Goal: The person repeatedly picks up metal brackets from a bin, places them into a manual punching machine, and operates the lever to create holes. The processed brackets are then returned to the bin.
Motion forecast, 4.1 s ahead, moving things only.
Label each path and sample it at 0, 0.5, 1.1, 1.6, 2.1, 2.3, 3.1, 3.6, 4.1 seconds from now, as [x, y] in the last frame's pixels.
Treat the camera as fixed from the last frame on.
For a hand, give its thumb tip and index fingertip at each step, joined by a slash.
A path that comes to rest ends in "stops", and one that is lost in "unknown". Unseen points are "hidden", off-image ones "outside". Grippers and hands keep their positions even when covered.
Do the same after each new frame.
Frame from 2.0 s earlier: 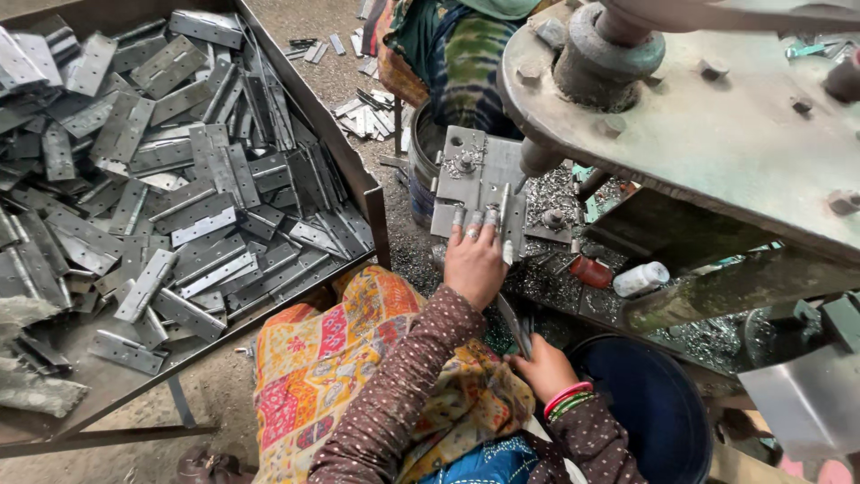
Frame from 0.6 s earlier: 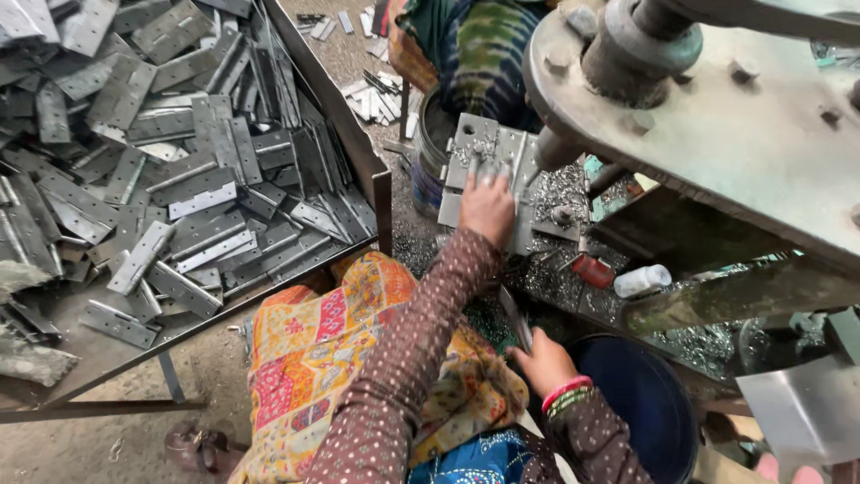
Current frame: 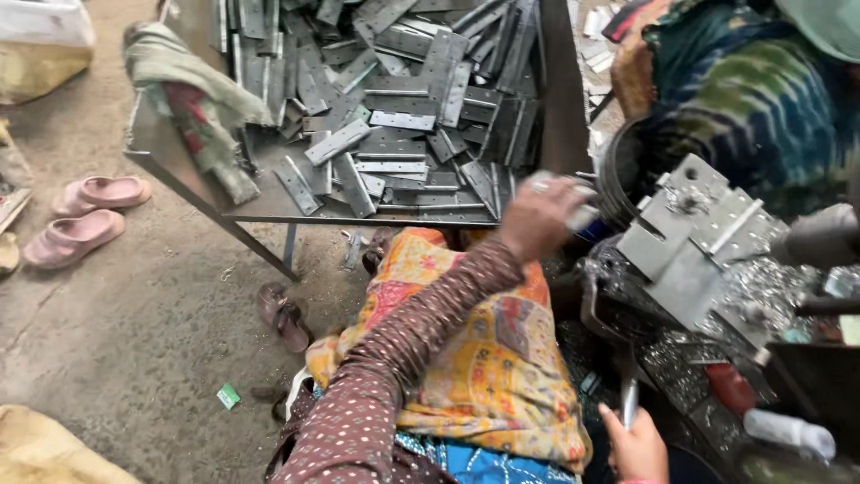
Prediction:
steel hinge with holes: [734, 230] [734, 230] [734, 230] [734, 230] [760, 189] hidden hidden hidden hidden
steel hinge with holes: [391, 171] [394, 187] [659, 243] [694, 272] [707, 250] [705, 243] [726, 212] [695, 268] [718, 263]
metal lever handle: [629, 401] [635, 409] [626, 378] [613, 377] [613, 370] [586, 375] [606, 370] [611, 377] [616, 378]
left hand: [577, 219]/[582, 199] [389, 189]/[396, 174] [635, 290]/[654, 239] [677, 303]/[670, 278] [673, 273]/[675, 257] [672, 274]/[676, 259] [690, 248]/[687, 244] [667, 301]/[673, 287] [720, 294]/[710, 288]
right hand: [602, 414]/[613, 430] [604, 417]/[618, 429] [602, 399]/[622, 412] [593, 399]/[610, 405] [592, 399]/[605, 407] [572, 393]/[584, 399] [586, 394]/[603, 402] [592, 399]/[611, 410] [594, 396]/[609, 407]

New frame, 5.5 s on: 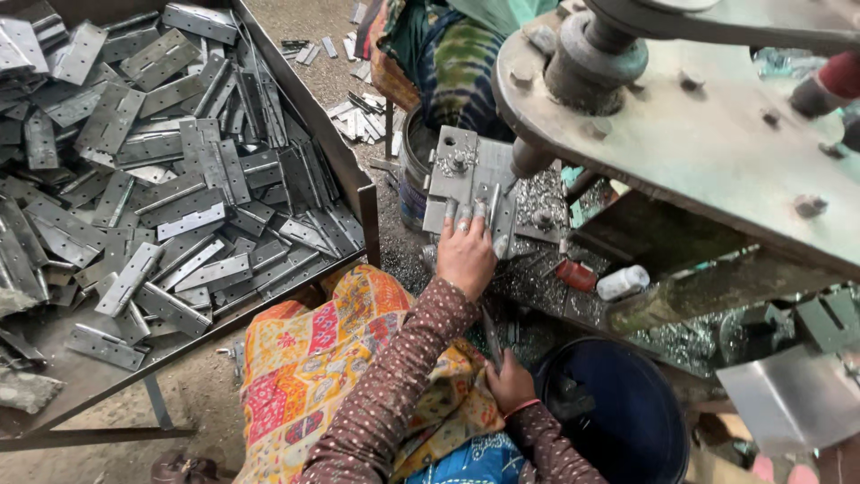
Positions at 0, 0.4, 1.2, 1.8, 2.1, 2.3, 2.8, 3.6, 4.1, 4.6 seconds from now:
steel hinge with holes: [494, 212] [498, 191] [498, 201] [501, 169] [506, 169] [500, 173] stops
steel hinge with holes: [173, 309] [173, 309] [173, 309] [173, 309] [173, 309] [173, 309] [165, 301] [385, 188] [471, 227] [494, 219]
metal lever handle: [492, 339] [512, 325] [500, 337] [509, 322] [499, 342] [526, 339] [538, 337] [508, 331] [512, 340] [505, 333]
left hand: [487, 241]/[481, 229] [491, 230]/[487, 215] [489, 229]/[486, 221] [492, 213]/[489, 201] [501, 211]/[499, 207] [440, 226]/[442, 202] [194, 311]/[165, 303] [375, 223]/[382, 192] [467, 248]/[437, 211] [492, 247]/[484, 231]
right hand: [490, 360]/[505, 351] [506, 355]/[525, 352] [497, 361]/[512, 357] [504, 358]/[523, 355] [492, 365]/[506, 358] [514, 365]/[530, 371] [521, 366]/[532, 371] [500, 358]/[519, 357] stops

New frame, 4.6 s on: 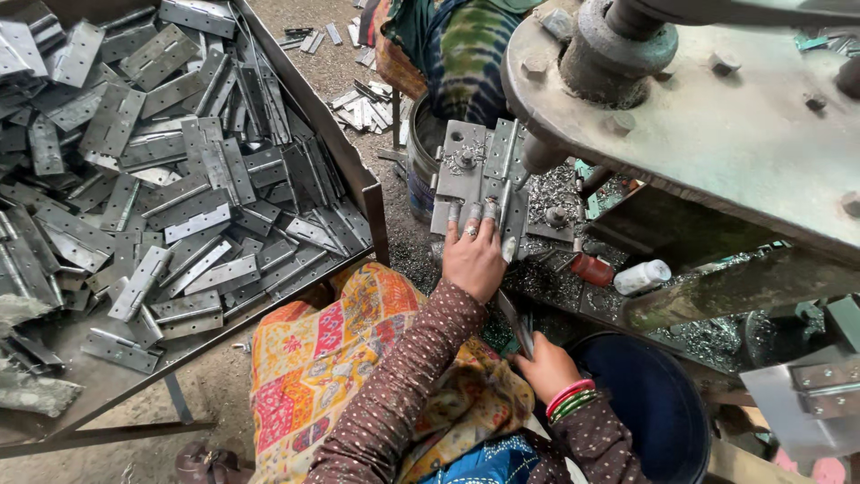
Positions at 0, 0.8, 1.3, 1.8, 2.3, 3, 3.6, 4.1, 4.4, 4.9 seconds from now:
steel hinge with holes: [504, 215] [504, 197] [511, 181] [507, 165] [520, 263] [502, 224] [506, 192] [506, 177] [506, 177] [501, 157]
left hand: [503, 242]/[494, 225] [495, 227]/[491, 219] [500, 218]/[500, 210] [499, 206]/[497, 205] [501, 279]/[503, 266] [492, 248]/[482, 228] [504, 227]/[495, 217] [500, 220]/[498, 211] [501, 215]/[498, 205] [496, 213]/[495, 207]

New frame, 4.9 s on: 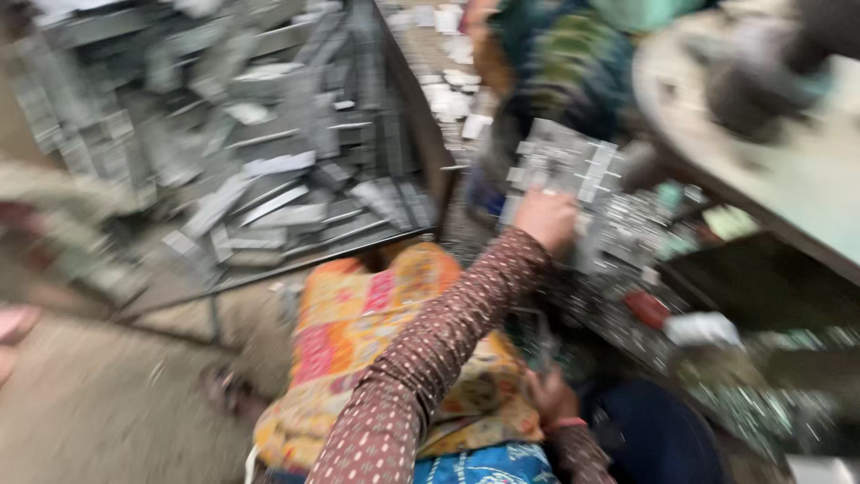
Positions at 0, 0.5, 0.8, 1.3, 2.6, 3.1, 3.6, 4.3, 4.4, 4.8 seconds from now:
steel hinge with holes: [594, 169] [584, 176] [584, 176] [584, 176] [584, 176] [595, 138] hidden hidden hidden hidden
steel hinge with holes: [286, 218] [294, 224] [288, 204] [373, 172] [573, 217] [574, 193] [583, 184] [583, 189] [586, 176] [585, 179]
metal lever handle: [543, 347] [577, 357] [585, 361] [567, 352] [533, 342] [532, 343] [535, 346] [536, 349] [544, 342] [533, 352]
left hand: [570, 224]/[570, 218] [299, 214]/[302, 201] [296, 209]/[297, 197] [358, 175]/[357, 141] [550, 245]/[551, 226] [559, 228]/[556, 212] [566, 222]/[562, 213] [561, 220]/[558, 217] [564, 214]/[561, 211] [566, 211]/[566, 206]
right hand: [529, 374]/[544, 375] [553, 381]/[566, 392] [561, 382]/[574, 396] [552, 377]/[566, 382] [524, 364]/[539, 366] [525, 366]/[539, 364] [526, 364]/[545, 367] [524, 370]/[541, 372] [530, 373]/[547, 373] [518, 373]/[536, 378]

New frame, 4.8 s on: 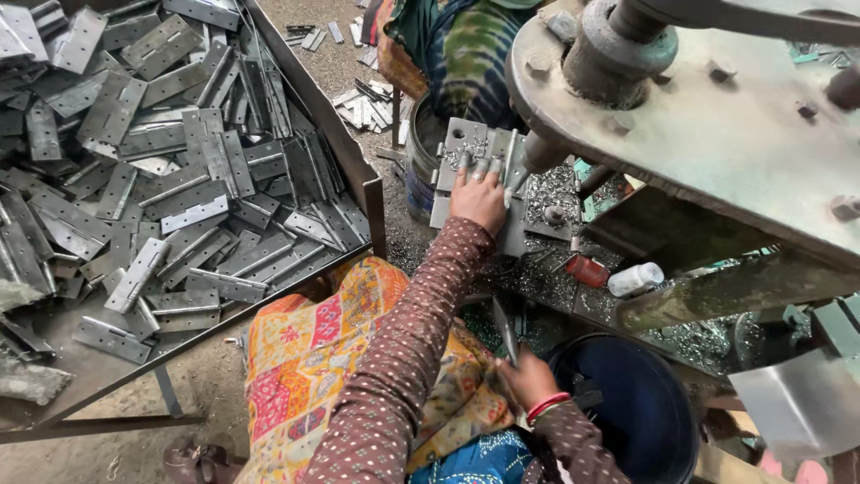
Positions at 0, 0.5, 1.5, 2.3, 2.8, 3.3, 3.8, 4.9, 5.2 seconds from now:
steel hinge with holes: [508, 160] [508, 256] [497, 207] [505, 189] [503, 172] [502, 151] [510, 159] [510, 141] [503, 158]
metal lever handle: [507, 332] [512, 325] [511, 324] [515, 319] [514, 318] [516, 314] [519, 321] [505, 326] [520, 326]
left hand: [500, 193]/[499, 188] [489, 270]/[494, 254] [500, 249]/[490, 234] [496, 221]/[492, 211] [495, 214]/[492, 207] [496, 194]/[494, 186] [502, 198]/[496, 192] [503, 183]/[498, 181] [485, 203]/[487, 191]
right hand: [498, 357]/[516, 356] [504, 350]/[521, 347] [504, 349]/[520, 347] [510, 349]/[527, 343] [510, 348]/[526, 340] [510, 350]/[527, 344] [512, 349]/[529, 348] [500, 346]/[517, 346] [517, 360]/[521, 355]

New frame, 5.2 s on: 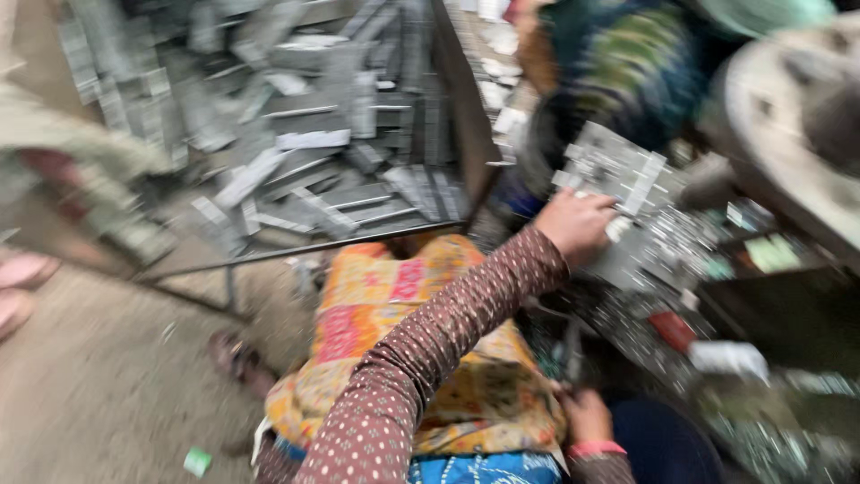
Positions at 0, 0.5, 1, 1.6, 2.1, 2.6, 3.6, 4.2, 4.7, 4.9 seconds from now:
steel hinge with holes: [641, 186] [641, 186] [641, 186] [641, 186] [641, 186] [637, 164] hidden hidden hidden hidden
steel hinge with holes: [250, 176] [216, 189] [228, 198] [579, 215] [624, 238] [621, 222] [631, 179] [617, 245] [637, 217] [578, 223]
metal lever handle: [572, 354] [606, 364] [607, 369] [575, 340] [573, 344] [561, 347] [562, 346] stops
left hand: [594, 223]/[599, 211] [246, 195]/[234, 169] [254, 194]/[256, 188] [554, 240]/[576, 209] [615, 262]/[595, 235] [596, 250]/[589, 230] [596, 217]/[596, 212] [581, 273]/[586, 252] [629, 242]/[625, 231] [613, 242]/[610, 218]
right hand: [559, 386]/[564, 382] [577, 368]/[588, 372] [578, 372]/[589, 375] [558, 365]/[578, 371] [557, 370]/[576, 371] [554, 381]/[570, 381] [548, 377]/[564, 381] [553, 370]/[574, 374] stops

